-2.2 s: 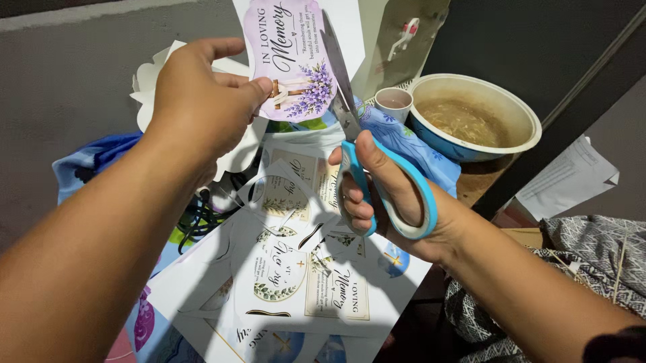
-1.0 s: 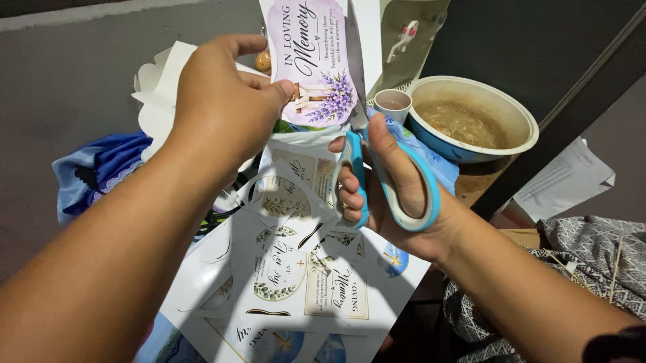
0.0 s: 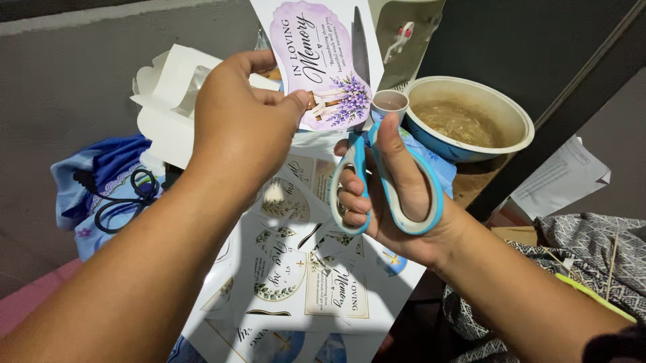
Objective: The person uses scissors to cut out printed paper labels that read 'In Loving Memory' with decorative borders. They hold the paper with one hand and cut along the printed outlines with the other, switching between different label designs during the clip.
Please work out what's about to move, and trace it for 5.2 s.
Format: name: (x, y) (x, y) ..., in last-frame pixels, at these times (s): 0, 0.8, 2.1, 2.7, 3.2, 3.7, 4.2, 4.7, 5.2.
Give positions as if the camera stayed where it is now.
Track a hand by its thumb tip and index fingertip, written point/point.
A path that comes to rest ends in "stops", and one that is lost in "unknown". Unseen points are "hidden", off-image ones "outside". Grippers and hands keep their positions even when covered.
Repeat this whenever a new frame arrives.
purple 'In Loving Memory' paper label: (320, 64) (319, 69) (316, 90) (309, 84) (315, 85) (318, 86) (314, 91) (309, 93) (310, 95)
left hand: (305, 98)/(272, 60) (308, 104)/(278, 70) (304, 133)/(276, 99) (278, 115)/(289, 123) (300, 111)/(305, 114) (297, 113)/(306, 117) (292, 121)/(300, 123) (286, 123)/(293, 124) (285, 124)/(291, 125)
right hand: (399, 116)/(339, 159) (395, 117)/(337, 161) (385, 125)/(363, 189) (376, 120)/(336, 165) (377, 112)/(344, 160) (379, 112)/(344, 161) (379, 118)/(355, 166) (373, 123)/(352, 171) (374, 120)/(351, 173)

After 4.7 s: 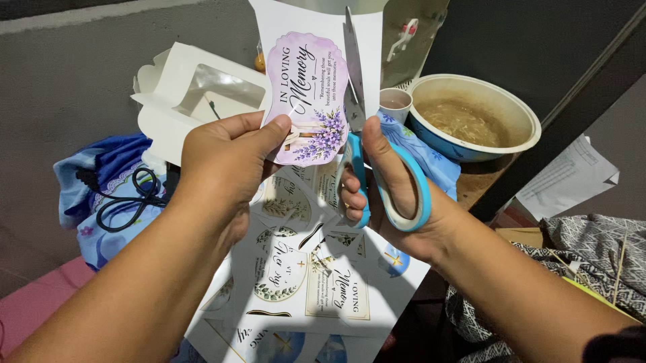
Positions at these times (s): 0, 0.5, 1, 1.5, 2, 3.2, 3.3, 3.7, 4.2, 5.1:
blue-handled scissors: (359, 135) (359, 138) (362, 136) (366, 139) (367, 140) (369, 126) (368, 111) (363, 93) (349, 124) (357, 126)
purple 'In Loving Memory' paper label: (309, 91) (310, 93) (311, 90) (306, 90) (306, 87) (295, 106) (303, 125) (275, 96) (277, 94) (294, 105)
left hand: (286, 121)/(293, 122) (285, 122)/(291, 123) (284, 121)/(289, 122) (274, 112)/(279, 112) (272, 107)/(273, 103) (277, 132)/(278, 126) (281, 141)/(286, 139) (267, 89)/(281, 108) (270, 81)/(274, 106) (290, 90)/(300, 108)
right hand: (372, 120)/(352, 169) (373, 117)/(350, 170) (381, 119)/(343, 161) (386, 128)/(341, 161) (386, 127)/(344, 163) (358, 118)/(348, 137) (339, 121)/(345, 121) (347, 101)/(330, 115) (348, 135)/(328, 150) (369, 110)/(350, 165)

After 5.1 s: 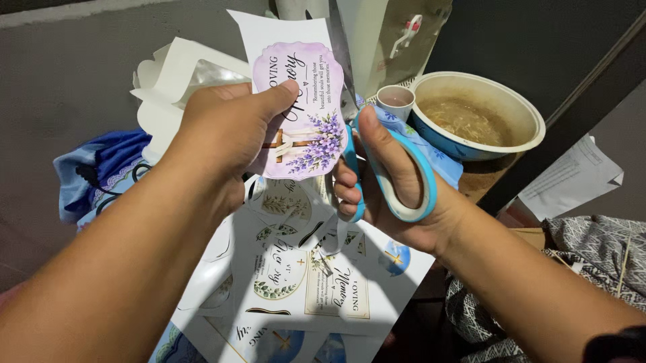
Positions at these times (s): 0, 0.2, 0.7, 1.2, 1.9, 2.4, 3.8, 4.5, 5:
purple 'In Loving Memory' paper label: (296, 103) (304, 102) (306, 106) (309, 108) (292, 106) (275, 96) (299, 100) (311, 112) (302, 114)
left hand: (292, 87)/(301, 106) (297, 86)/(310, 100) (301, 89)/(314, 100) (304, 97)/(315, 107) (287, 101)/(289, 110) (275, 85)/(272, 108) (300, 88)/(307, 107) (304, 105)/(318, 124) (303, 106)/(310, 119)
right hand: (371, 107)/(352, 162) (372, 107)/(339, 155) (377, 103)/(329, 146) (377, 101)/(335, 149) (375, 108)/(354, 169) (380, 124)/(334, 158) (393, 108)/(355, 163) (391, 111)/(356, 165) (385, 112)/(364, 161)

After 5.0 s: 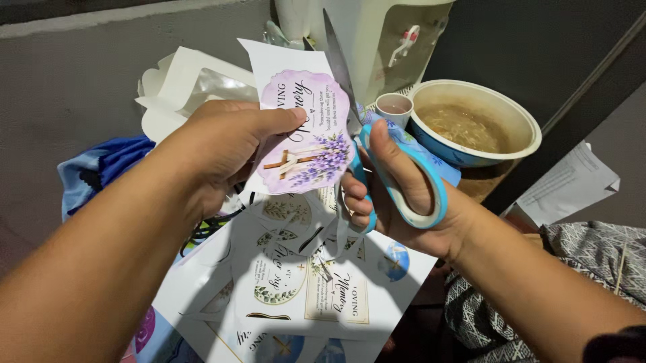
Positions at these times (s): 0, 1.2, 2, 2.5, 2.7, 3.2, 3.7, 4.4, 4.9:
blue-handled scissors: (359, 134) (351, 132) (343, 127) (340, 144) (351, 147) (357, 123) (357, 143) (343, 131) (360, 148)
purple 'In Loving Memory' paper label: (301, 122) (286, 113) (274, 104) (267, 109) (255, 93) (242, 83) (204, 76) (244, 94) (227, 93)
left hand: (302, 114)/(309, 126) (287, 109)/(288, 121) (276, 104)/(274, 114) (240, 122)/(246, 129) (225, 106)/(235, 117) (218, 78)/(222, 83) (181, 73)/(197, 84) (224, 95)/(229, 99) (210, 86)/(213, 89)
right hand: (382, 120)/(362, 167) (374, 125)/(357, 178) (364, 114)/(319, 153) (341, 145)/(322, 174) (350, 149)/(332, 175) (366, 127)/(338, 149) (351, 151)/(337, 173) (340, 131)/(321, 161) (360, 155)/(338, 171)

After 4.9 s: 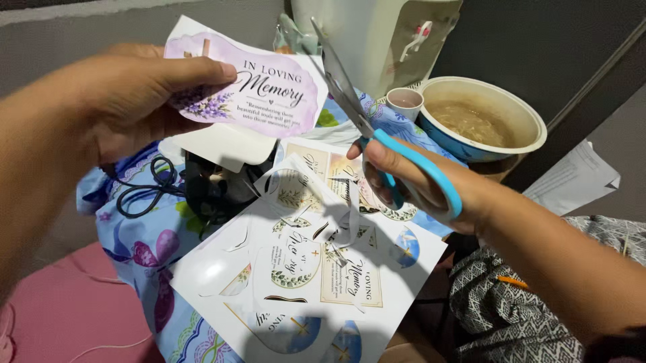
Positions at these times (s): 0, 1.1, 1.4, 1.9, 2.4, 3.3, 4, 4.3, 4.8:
blue-handled scissors: (371, 136) (386, 96) (362, 127) (351, 121) (358, 115) (358, 120) stops
purple 'In Loving Memory' paper label: (244, 81) (278, 101) (256, 80) (262, 73) (269, 74) (279, 85) (274, 79) (272, 77) (287, 88)
left hand: (229, 73)/(230, 77) (262, 105)/(271, 117) (240, 88)/(247, 88) (246, 76)/(251, 76) (253, 78)/(259, 77) (270, 94)/(277, 92) (261, 88)/(264, 87) (258, 83)/(261, 82) (283, 90)/(286, 89)
right hand: (372, 142)/(348, 160) (363, 100)/(363, 121) (372, 122)/(337, 151) (364, 113)/(327, 147) (375, 105)/(331, 142) (386, 103)/(331, 145) (387, 107)/(335, 148) (384, 111)/(336, 148) (386, 105)/(333, 147)

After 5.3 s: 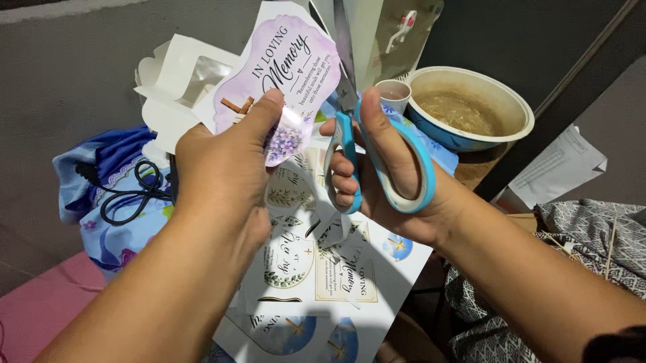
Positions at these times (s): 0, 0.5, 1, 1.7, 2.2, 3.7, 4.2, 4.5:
blue-handled scissors: (351, 111) (351, 116) (355, 125) (358, 129) (357, 123) (370, 127) (358, 115) (359, 113)
purple 'In Loving Memory' paper label: (277, 84) (267, 80) (256, 71) (254, 65) (259, 64) (223, 48) (238, 38) (245, 37)
left hand: (273, 94)/(274, 93) (262, 90)/(264, 84) (244, 74)/(246, 73) (243, 64)/(241, 62) (247, 63)/(249, 63) (235, 77)/(232, 83) (241, 61)/(236, 72) (248, 65)/(246, 75)
right hand: (379, 91)/(323, 136) (376, 99)/(326, 145) (377, 116)/(329, 154) (381, 119)/(333, 156) (377, 114)/(333, 151) (386, 115)/(348, 153) (377, 105)/(333, 143) (380, 101)/(331, 142)

